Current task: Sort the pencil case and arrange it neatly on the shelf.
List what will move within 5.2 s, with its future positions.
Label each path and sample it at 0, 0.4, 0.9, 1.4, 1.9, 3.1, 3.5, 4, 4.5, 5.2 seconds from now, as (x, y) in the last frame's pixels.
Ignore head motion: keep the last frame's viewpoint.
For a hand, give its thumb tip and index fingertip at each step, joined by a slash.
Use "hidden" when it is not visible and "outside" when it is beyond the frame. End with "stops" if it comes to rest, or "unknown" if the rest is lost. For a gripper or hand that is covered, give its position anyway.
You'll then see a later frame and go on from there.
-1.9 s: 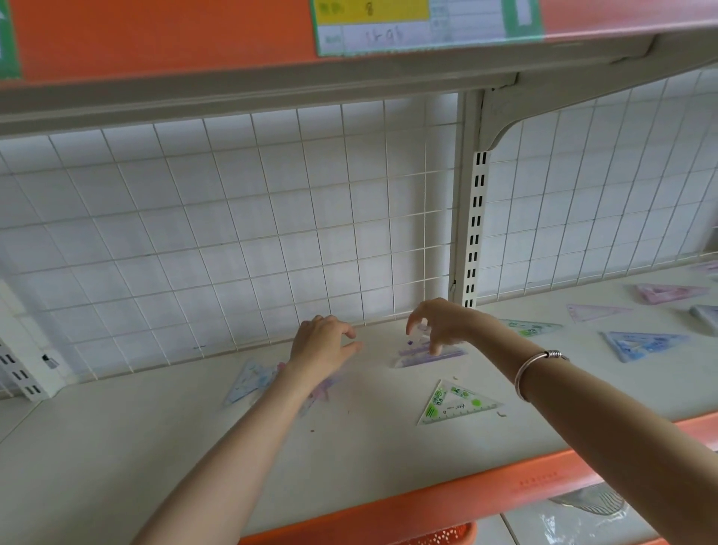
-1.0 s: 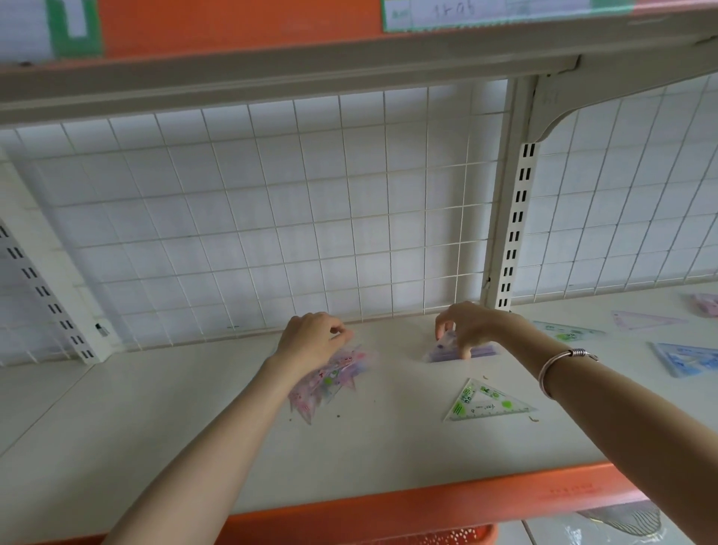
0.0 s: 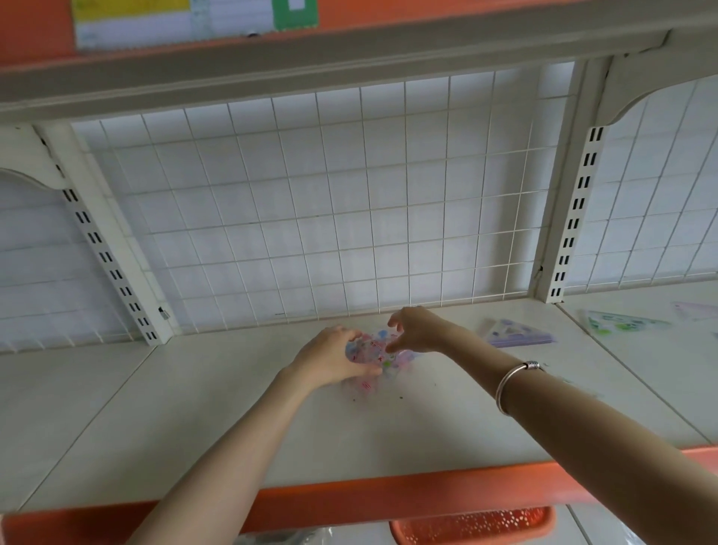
pink patterned set squares: (371, 347) (373, 348) (377, 345) (366, 310) (374, 302) (374, 313) (370, 312) (371, 306) (377, 309) (392, 301)
left hand: (382, 371)/(364, 336) (372, 374)/(355, 329) (346, 361)/(343, 338) (351, 334)/(345, 319) (361, 317)/(366, 304) (360, 318)/(360, 308) (348, 312)/(348, 307) (368, 317)/(366, 308) (374, 322)/(375, 302) (363, 333)/(355, 318)
right hand: (383, 349)/(388, 321) (390, 366)/(381, 332) (418, 326)/(398, 321) (403, 320)/(389, 310) (388, 315)/(398, 297) (390, 330)/(392, 298) (390, 325)/(404, 306) (370, 322)/(391, 302) (375, 327)/(393, 319) (406, 323)/(417, 325)

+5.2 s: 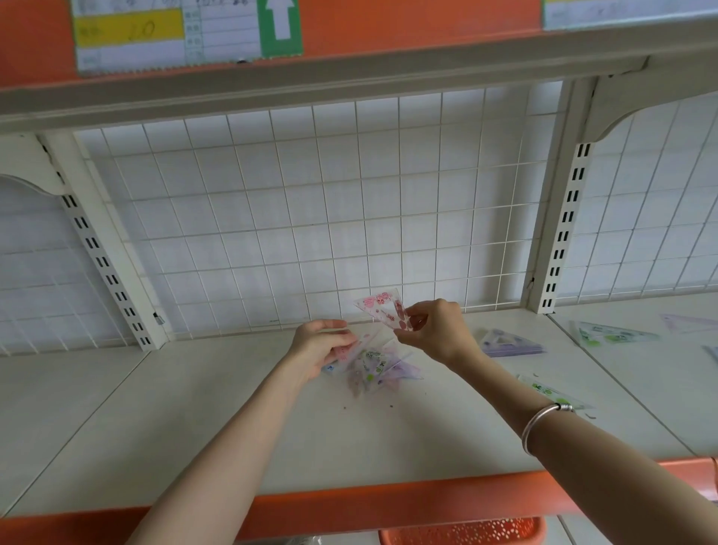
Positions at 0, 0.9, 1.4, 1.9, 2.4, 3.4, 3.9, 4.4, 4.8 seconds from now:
pink patterned set squares: (385, 309) (363, 351) (380, 352) (457, 334) (468, 334) (400, 359) (374, 362) (351, 368) (351, 368)
green patterned set square: (370, 369) (370, 369) (370, 369) (370, 369) (370, 369) hidden hidden (270, 394) (251, 400)
bunch of purple, pink and blue set squares: (383, 370) (383, 370) (383, 370) (383, 370) (391, 377) (344, 365) (323, 368) (309, 373) (285, 383)
left hand: (356, 341)/(348, 326) (365, 325)/(371, 324) (383, 339)/(382, 321) (426, 319)/(429, 310) (422, 361)/(411, 335) (359, 375)/(359, 362) (340, 379)/(340, 364) (329, 381)/(326, 356) (317, 384)/(314, 361)
right hand: (398, 331)/(408, 333) (387, 356)/(378, 341) (395, 331)/(395, 332) (449, 322)/(452, 328) (469, 321)/(473, 326) (424, 342)/(423, 341) (411, 345)/(408, 339) (384, 338)/(380, 331) (328, 358)/(332, 357)

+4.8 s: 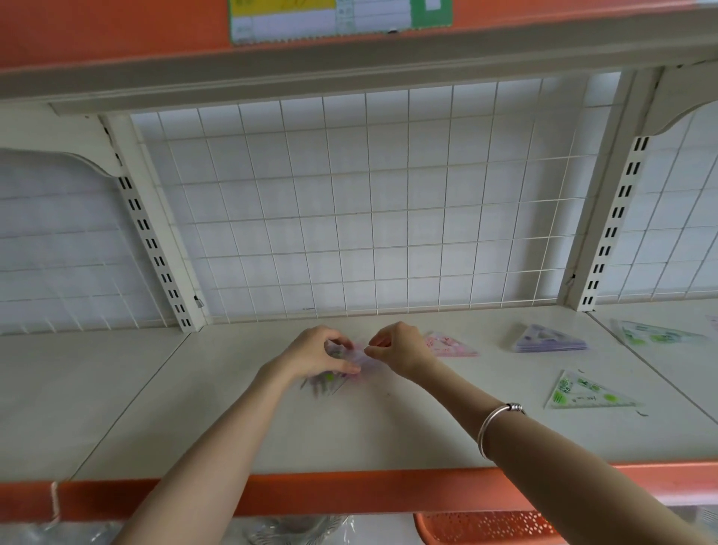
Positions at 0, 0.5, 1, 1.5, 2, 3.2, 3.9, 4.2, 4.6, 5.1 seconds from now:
clear set square with pale pink edge: (359, 355) (352, 346) (366, 326) (374, 320) (381, 316) (374, 315) (390, 330) (405, 326) (387, 330) (365, 339)
green patterned set square: (328, 376) (331, 343) (354, 329) (363, 335) (361, 345) (358, 346) (366, 341) (372, 346) (345, 351) (285, 361)
clear set square with faint purple print: hidden hidden hidden hidden hidden hidden hidden (363, 333) (340, 336) (302, 347)
left hand: (359, 370)/(354, 348) (359, 362)/(349, 337) (362, 320)/(353, 291) (354, 321)/(353, 322) (360, 332)/(360, 328) (358, 325)/(359, 326) (373, 313)/(376, 328) (354, 307)/(374, 329) (331, 320)/(349, 339) (283, 327)/(297, 344)
right hand: (368, 346)/(371, 345) (366, 347)/(365, 347) (387, 327)/(389, 331) (404, 321)/(401, 325) (410, 323)/(407, 323) (400, 333)/(400, 326) (397, 337)/(393, 313) (425, 337)/(425, 316) (411, 343)/(412, 321) (375, 351)/(379, 329)

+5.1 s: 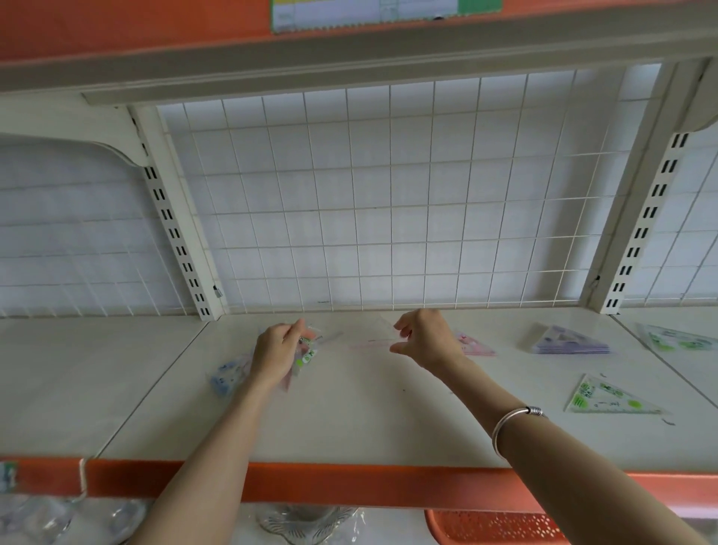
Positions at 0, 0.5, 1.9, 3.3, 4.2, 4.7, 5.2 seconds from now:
clear set square with pale pink edge: (381, 334) (362, 324) (385, 333) (373, 343) (370, 344) (392, 346) (392, 346)
green patterned set square: (304, 353) (325, 351) (353, 332) (323, 308) (337, 322) (361, 327) (377, 331)
clear set square with faint purple print: (319, 339) (339, 327) (366, 301) (330, 282) (342, 292) (388, 317) (412, 324)
left hand: (300, 319)/(314, 336) (340, 322)/(344, 329) (359, 307)/(359, 314) (317, 304)/(328, 292) (327, 314)/(343, 299) (363, 328)/(349, 292) (379, 333)/(380, 322)
right hand: (391, 346)/(396, 325) (376, 338)/(382, 323) (379, 337)/(371, 326) (398, 345)/(396, 337) (401, 353)/(392, 362) (404, 331)/(394, 292) (424, 337)/(422, 306)

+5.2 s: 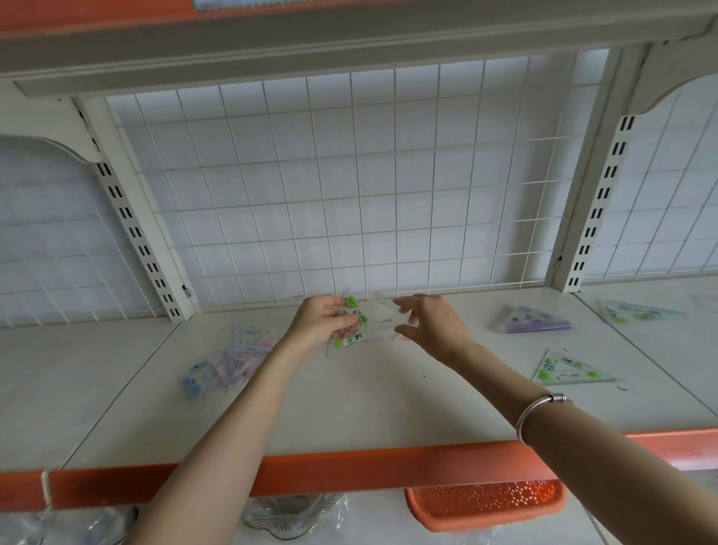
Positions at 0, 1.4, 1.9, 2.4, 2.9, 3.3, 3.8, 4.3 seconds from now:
green patterned set square: (351, 320) (439, 301) (467, 301) (492, 303) (532, 292) (551, 340) (560, 369) (563, 369)
clear set square with faint purple print: (384, 311) (523, 310) (532, 319) stops
left hand: (353, 323)/(354, 312) (447, 291)/(441, 301) (468, 290)/(471, 299) (494, 291)/(496, 288) (528, 295)/(516, 279) (524, 304)/(526, 309) (496, 309)/(481, 301) (485, 322)/(471, 313)
right hand: (397, 324)/(395, 294) (531, 304)/(528, 298) (537, 311)/(541, 310) (532, 288)/(528, 290) (533, 304)/(539, 274) (569, 354)/(543, 320) (577, 381)/(548, 352) (578, 382)/(545, 358)

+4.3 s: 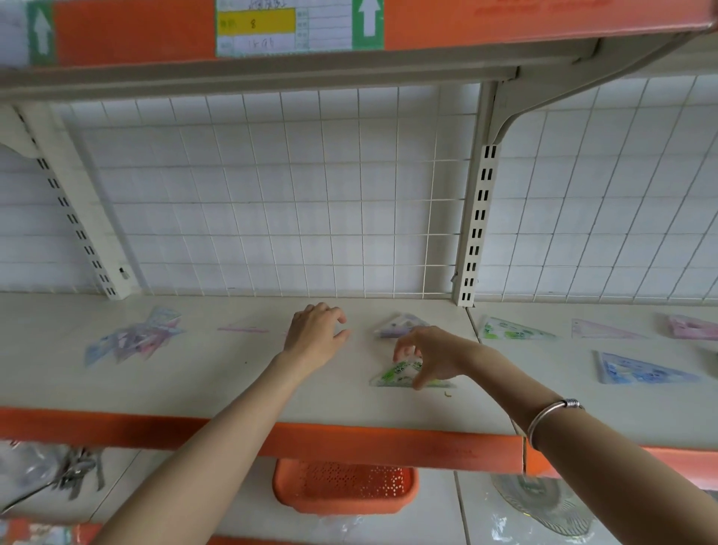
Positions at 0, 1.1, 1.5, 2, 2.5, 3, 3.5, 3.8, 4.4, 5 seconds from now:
bunch of purple, pink and blue set squares: (141, 338) (141, 338) (151, 338) (158, 339) (157, 344) (155, 335) (173, 303) (187, 298) (202, 299) (212, 298)
blue patterned set square: (99, 351) (99, 351) (99, 351) (80, 356) (61, 359) (42, 357) outside stops
left hand: (347, 324)/(343, 315) (207, 319)/(208, 311) (146, 340)/(145, 316) (138, 353)/(145, 325) (137, 355)/(152, 330) (138, 343)/(159, 295) (160, 306)/(145, 243) (176, 299)/(171, 269) (176, 307)/(185, 289) (196, 288)/(189, 281)
right hand: (411, 385)/(393, 361) (258, 338)/(264, 318) (167, 339)/(181, 320) (152, 342)/(178, 327) (157, 342)/(165, 335) (157, 343)/(155, 338) (189, 298)/(185, 308) (202, 309)/(199, 310) (204, 314)/(218, 303) (217, 317)/(221, 321)

